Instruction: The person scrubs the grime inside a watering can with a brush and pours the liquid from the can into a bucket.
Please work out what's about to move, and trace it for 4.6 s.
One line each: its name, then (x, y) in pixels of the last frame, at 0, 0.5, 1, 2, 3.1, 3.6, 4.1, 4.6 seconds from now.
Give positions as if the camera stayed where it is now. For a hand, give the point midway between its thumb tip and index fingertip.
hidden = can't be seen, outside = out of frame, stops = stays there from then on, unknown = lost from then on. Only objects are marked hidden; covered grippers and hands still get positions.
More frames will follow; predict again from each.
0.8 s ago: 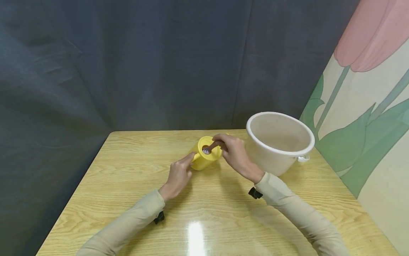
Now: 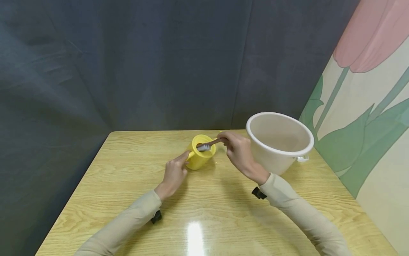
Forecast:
purple brush: (212, 144) (215, 143) (217, 145) (213, 151) (217, 153) (225, 151) (230, 158) (231, 162)
right hand: (226, 138) (230, 136) (235, 139) (227, 158) (231, 164) (236, 164) (238, 168) (239, 172)

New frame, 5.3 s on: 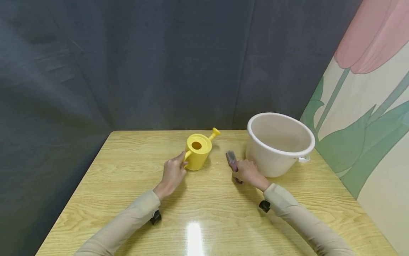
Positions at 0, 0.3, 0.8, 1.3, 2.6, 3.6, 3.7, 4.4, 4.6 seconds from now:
yellow watering can: (198, 152) (197, 152) (198, 152) (197, 151) (197, 152) (200, 150) (200, 149) (201, 144) (201, 144)
left hand: (192, 157) (192, 157) (193, 156) (194, 156) (195, 154) (197, 148) (196, 148) (196, 144) (195, 144)
right hand: (241, 175) (241, 176) (241, 177) (241, 178) (243, 172) (246, 167) (245, 166) (248, 158) (249, 154)

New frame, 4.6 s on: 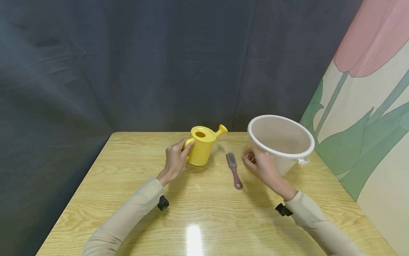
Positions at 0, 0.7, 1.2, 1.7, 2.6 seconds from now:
yellow watering can: (201, 146) (202, 144) (202, 140) (206, 137) (216, 132)
left hand: (196, 145) (197, 142) (199, 137) (202, 135) (213, 130)
right hand: (249, 156) (262, 147) (282, 143) (292, 142) (295, 143)

